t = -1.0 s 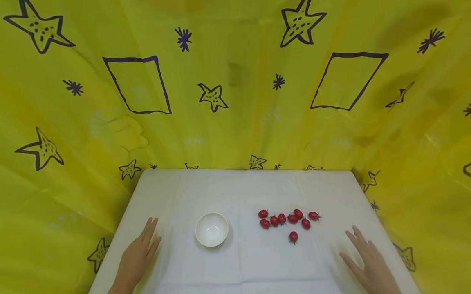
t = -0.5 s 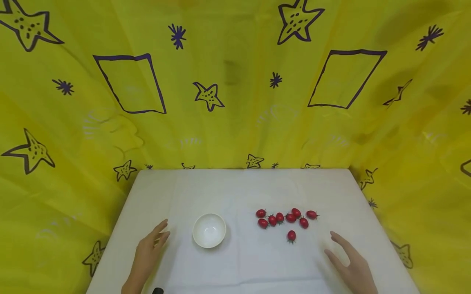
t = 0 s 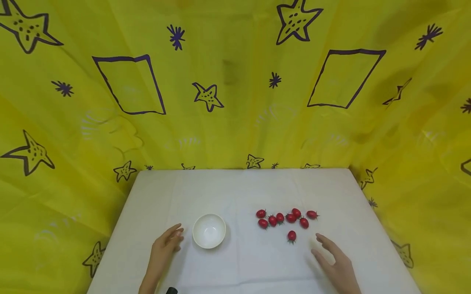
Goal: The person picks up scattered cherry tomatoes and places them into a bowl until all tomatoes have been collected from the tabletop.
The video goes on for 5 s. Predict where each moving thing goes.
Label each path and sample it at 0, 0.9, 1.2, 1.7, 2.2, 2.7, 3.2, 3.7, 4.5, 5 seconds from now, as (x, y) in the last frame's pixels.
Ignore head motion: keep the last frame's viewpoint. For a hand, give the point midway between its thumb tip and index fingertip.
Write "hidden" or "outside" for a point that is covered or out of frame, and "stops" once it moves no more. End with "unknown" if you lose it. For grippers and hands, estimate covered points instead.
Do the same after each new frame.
red cherry tomato: (292, 236) (292, 236) (292, 236) (291, 236) (284, 233) (269, 228) (245, 227) (224, 231) (211, 232) (210, 234)
left hand: (184, 230) (197, 231) stops
right hand: (318, 243) (301, 238) (295, 237) (292, 238) (286, 235) (271, 230) (247, 231) (226, 235) (211, 235) (211, 239)

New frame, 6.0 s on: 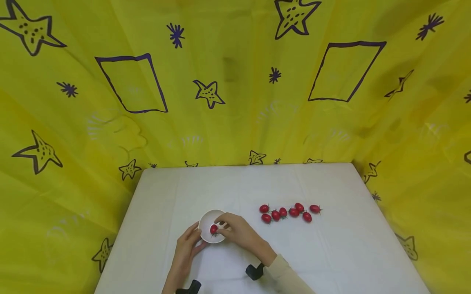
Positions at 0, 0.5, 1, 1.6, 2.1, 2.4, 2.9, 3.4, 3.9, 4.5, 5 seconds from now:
red cherry tomato: (307, 217) (307, 217) (307, 217) (307, 217) (307, 217) (308, 217) (305, 216) (287, 211) (253, 216) (234, 220) (220, 221)
right hand: (219, 228) (248, 210) (277, 210) (306, 210) (310, 215) (310, 217) (309, 217) (287, 213) (255, 217) (235, 223) (222, 224)

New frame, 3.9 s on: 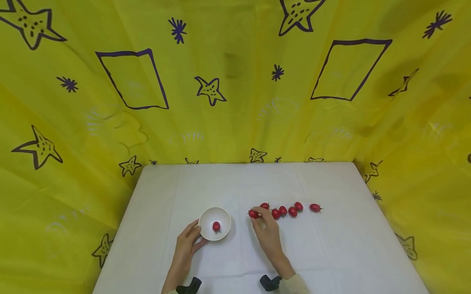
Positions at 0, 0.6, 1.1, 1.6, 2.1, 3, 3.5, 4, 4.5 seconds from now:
red cherry tomato: (253, 214) (234, 219) (221, 219) (212, 226) (210, 230) (209, 230) (211, 230) stops
right hand: (255, 216) (235, 221) (222, 222) (213, 230) (210, 233) (209, 232) (213, 228) (229, 213) (252, 206)

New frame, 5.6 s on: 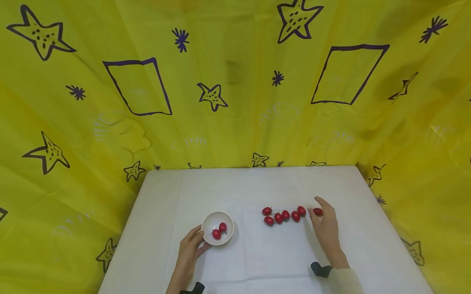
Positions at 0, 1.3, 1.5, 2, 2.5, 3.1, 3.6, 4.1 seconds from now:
red cherry tomato: (318, 212) (317, 215) (315, 215) (300, 217) (274, 220) (244, 227) (227, 228) (218, 230)
right hand: (317, 206) (320, 216) (317, 216) (303, 219) (276, 222) (245, 229) (228, 231) (219, 231)

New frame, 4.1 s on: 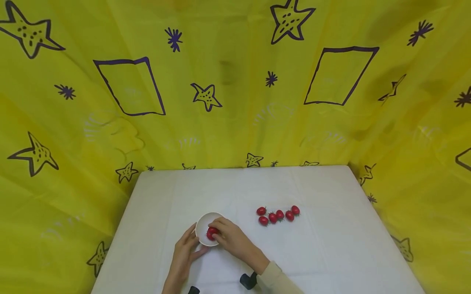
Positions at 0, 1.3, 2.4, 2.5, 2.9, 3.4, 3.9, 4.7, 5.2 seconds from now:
red cherry tomato: (263, 220) (263, 220) (263, 220) (263, 220) (263, 221) (265, 227) (265, 229) (259, 222) (239, 221)
right hand: (213, 232) (216, 228) (256, 214) (257, 216) (260, 219) (263, 225) (268, 230) (260, 225) (241, 224)

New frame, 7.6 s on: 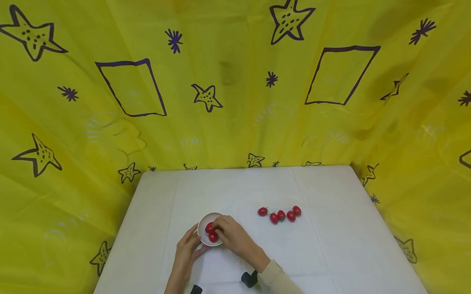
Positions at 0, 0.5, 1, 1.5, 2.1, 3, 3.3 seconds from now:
right hand: (217, 230) (227, 224) (243, 216) (257, 210) stops

